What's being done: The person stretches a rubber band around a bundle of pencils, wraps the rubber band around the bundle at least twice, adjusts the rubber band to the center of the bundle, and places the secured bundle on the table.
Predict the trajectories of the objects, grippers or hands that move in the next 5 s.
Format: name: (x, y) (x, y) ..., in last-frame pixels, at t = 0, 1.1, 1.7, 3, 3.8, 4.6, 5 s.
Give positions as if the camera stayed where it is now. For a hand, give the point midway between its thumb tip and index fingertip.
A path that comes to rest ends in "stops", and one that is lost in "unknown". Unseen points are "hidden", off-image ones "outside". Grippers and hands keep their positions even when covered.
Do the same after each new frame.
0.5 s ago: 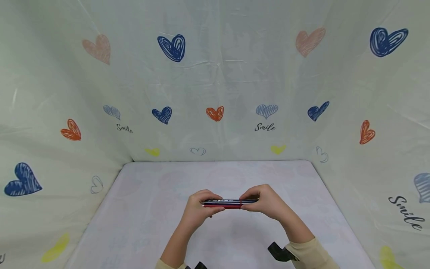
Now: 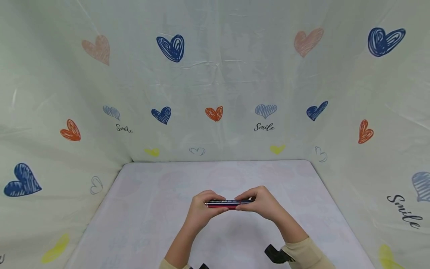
bundle of striped pencils: (229, 204) (228, 207) (227, 207) (226, 207) (226, 208) (225, 197) (225, 190)
red rubber band: (237, 205) (238, 207) (235, 208) (233, 209) (232, 209) (223, 197) (223, 190)
left hand: (225, 207) (225, 210) (224, 210) (224, 210) (224, 211) (207, 194) (204, 186)
right hand: (233, 207) (233, 213) (235, 210) (230, 213) (229, 215) (240, 200) (240, 191)

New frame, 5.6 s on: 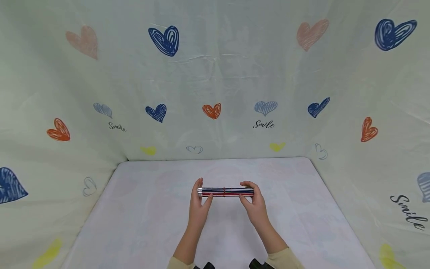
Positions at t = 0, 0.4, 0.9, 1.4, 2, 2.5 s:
left hand: (204, 187) (203, 189) (205, 194) (207, 198) stops
right hand: (240, 190) (237, 189) (235, 195) (235, 198) stops

